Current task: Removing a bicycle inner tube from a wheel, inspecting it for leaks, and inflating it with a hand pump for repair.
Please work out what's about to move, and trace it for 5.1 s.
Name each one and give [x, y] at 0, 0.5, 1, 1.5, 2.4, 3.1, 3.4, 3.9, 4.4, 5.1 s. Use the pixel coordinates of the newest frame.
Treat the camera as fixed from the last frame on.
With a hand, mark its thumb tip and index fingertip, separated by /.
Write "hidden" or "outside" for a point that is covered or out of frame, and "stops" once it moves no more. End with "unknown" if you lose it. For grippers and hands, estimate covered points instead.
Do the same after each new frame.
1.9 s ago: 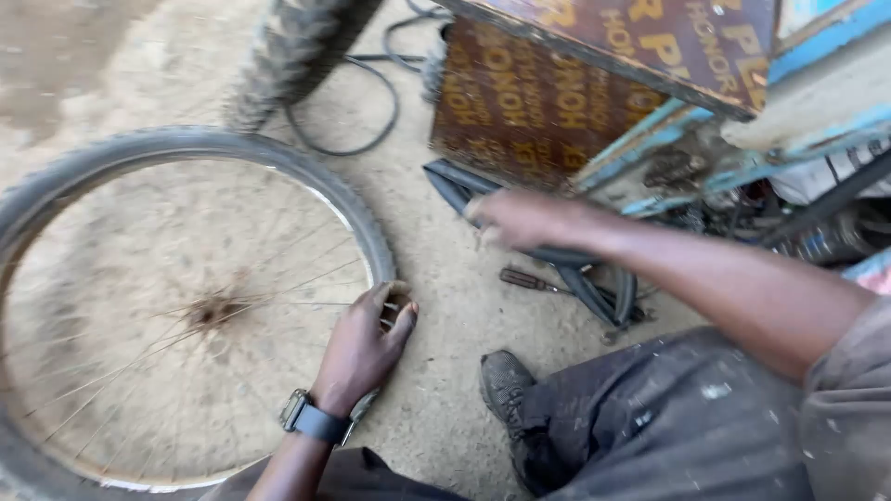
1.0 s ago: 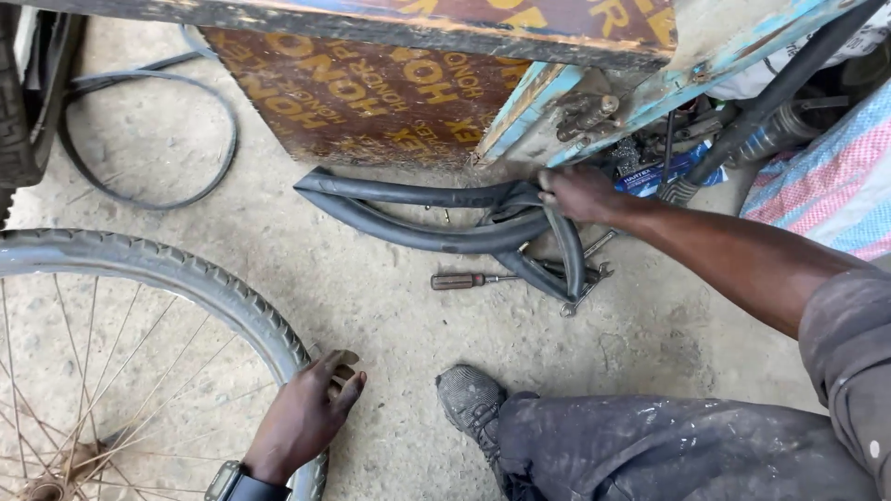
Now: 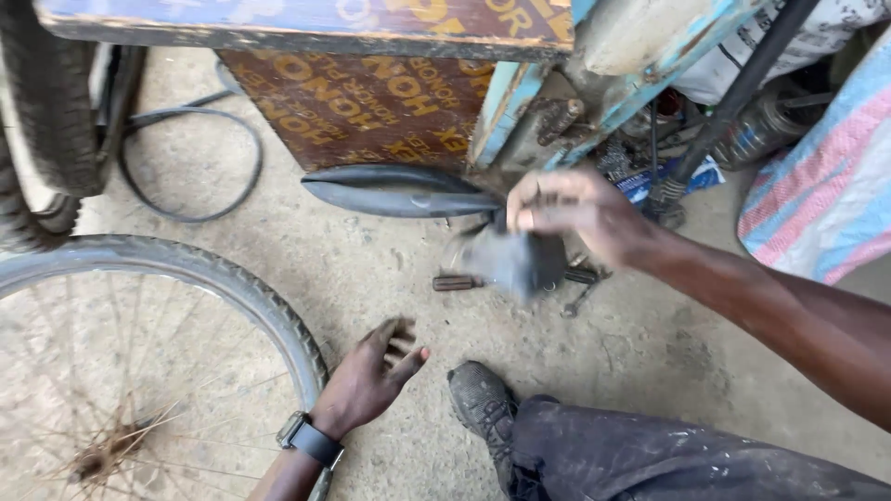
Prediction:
black rubber bicycle inner tube: [487, 244] [348, 433] [365, 353] [335, 369] [290, 500] [206, 459] [219, 433] [234, 416] [233, 388] [271, 370]
left hand: [427, 350]/[417, 327] [250, 430]/[264, 424] [390, 448]/[380, 349] [251, 413]/[260, 366] outside/[243, 459] [118, 488]/[119, 478] [208, 432]/[188, 442] [226, 429]/[206, 422] [232, 424]/[229, 373] [243, 418]/[248, 380]
right hand: [525, 222]/[518, 230] [395, 434]/[390, 438] [391, 358]/[383, 342] [468, 259]/[458, 264] [455, 234]/[450, 232] [386, 259]/[388, 258] [279, 359]/[267, 357] [277, 373]/[262, 363] [283, 383]/[281, 371] [381, 255]/[375, 251]

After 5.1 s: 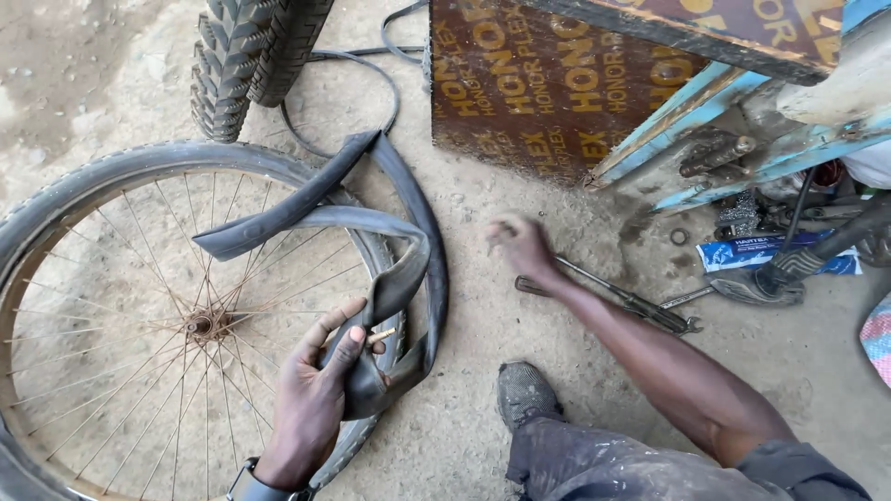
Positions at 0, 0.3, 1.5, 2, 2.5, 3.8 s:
black rubber bicycle inner tube: [397, 299] [397, 297] [317, 329] [325, 369] [301, 354] [244, 381]
left hand: [358, 333]/[364, 303] [367, 336]/[370, 305] [320, 288]/[317, 234] [337, 320]/[340, 261] [310, 315]/[297, 260] [275, 358]/[244, 301]
right hand: [489, 234]/[483, 229] [525, 234]/[522, 219] [337, 338]/[335, 325] [369, 381]/[350, 352] [301, 383]/[335, 332] [310, 363]/[343, 333]

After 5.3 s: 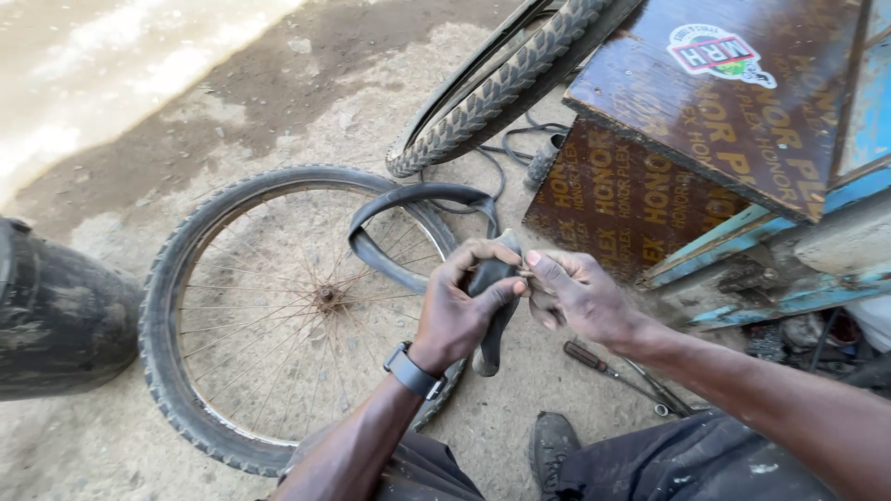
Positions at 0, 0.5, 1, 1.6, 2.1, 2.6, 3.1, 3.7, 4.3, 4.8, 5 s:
black rubber bicycle inner tube: [487, 285] [515, 300] [514, 253] [497, 261] [501, 265] [499, 271] [537, 291] [447, 263] [531, 235] [541, 258] [561, 246]
left hand: [528, 283]/[516, 259] [547, 317]/[540, 275] [534, 274]/[503, 204] [487, 250]/[473, 217] [506, 264]/[478, 215] [512, 287]/[495, 253] [528, 287]/[520, 243] [390, 232]/[360, 198] [489, 239]/[530, 238] [516, 322]/[547, 327] [568, 318]/[582, 328]
right hand: [528, 250]/[556, 292] [527, 293]/[556, 331] [520, 298]/[532, 320] [555, 293]/[525, 251] [523, 302]/[518, 255] [529, 306]/[536, 291] [551, 283]/[550, 294] [535, 279]/[520, 268] [542, 286]/[520, 254] [759, 233]/[750, 218] [677, 248]/[674, 238]

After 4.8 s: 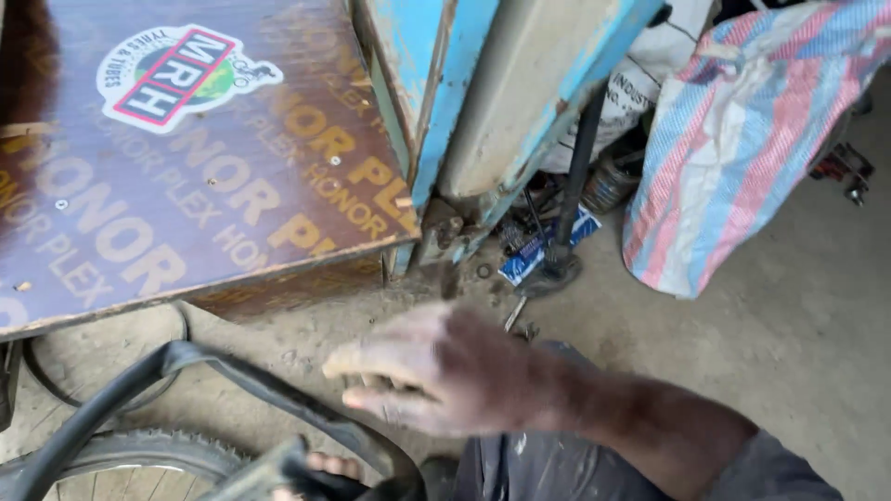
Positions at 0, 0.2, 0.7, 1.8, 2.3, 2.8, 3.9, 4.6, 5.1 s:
black rubber bicycle inner tube: [265, 397] [215, 484] outside hidden hidden hidden hidden hidden hidden
left hand: [300, 487]/[331, 462] [332, 461]/[354, 451] outside unknown
right hand: [340, 420]/[323, 390] [290, 479]/[283, 453] outside unknown

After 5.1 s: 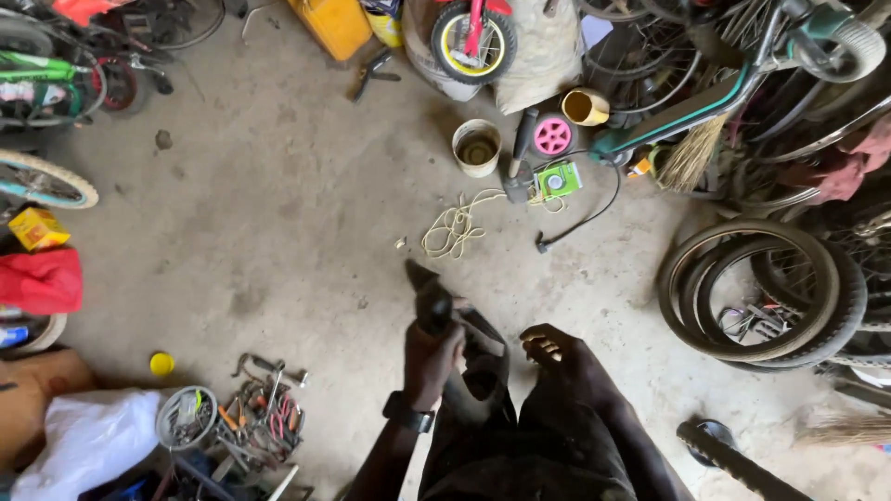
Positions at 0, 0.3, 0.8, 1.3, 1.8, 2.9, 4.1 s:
black rubber bicycle inner tube: [448, 320] [378, 230] [388, 167] [408, 185] [404, 181] [401, 196] [403, 194]
left hand: [460, 326]/[472, 305] [395, 247]/[393, 260] [405, 189]/[405, 190] [415, 200]/[415, 200] [420, 191]/[421, 181] [416, 204]/[419, 197] [418, 205]/[418, 208]
right hand: [527, 347]/[519, 342] [490, 281]/[486, 282] [457, 222]/[457, 218] [454, 192]/[451, 195] [432, 193]/[431, 184] [418, 206]/[420, 211] [450, 174]/[450, 173]

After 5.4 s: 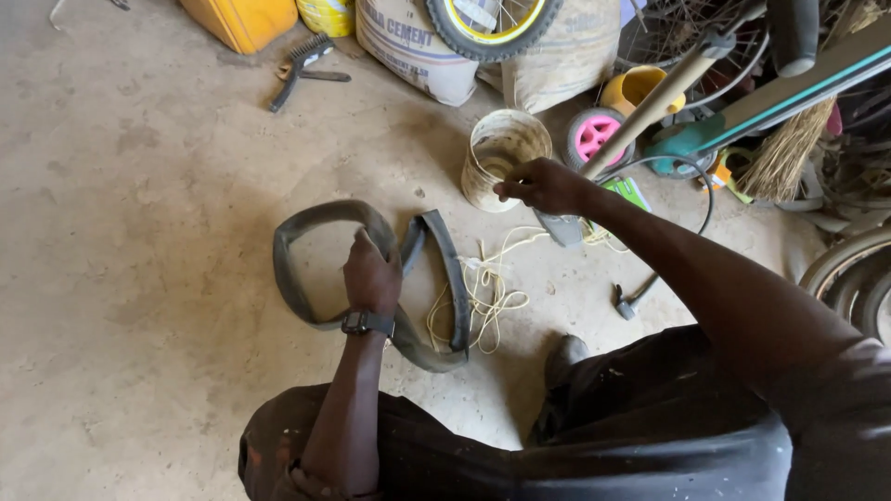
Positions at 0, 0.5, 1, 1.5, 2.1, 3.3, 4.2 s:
black rubber bicycle inner tube: [373, 244] [412, 249] [434, 238] [451, 233] [409, 239] [442, 259] [461, 260]
left hand: [390, 245]/[363, 231] [399, 209]/[423, 210] [428, 206]/[457, 195] [453, 202]/[479, 185] [476, 235]/[473, 219] [450, 204]/[459, 210] [485, 209]/[485, 205]
right hand: [497, 189]/[502, 199] [480, 185]/[458, 183] [474, 205]/[468, 215] [484, 192]/[488, 214] [482, 223]/[477, 224] [468, 210]/[458, 205] [500, 205]/[496, 202]

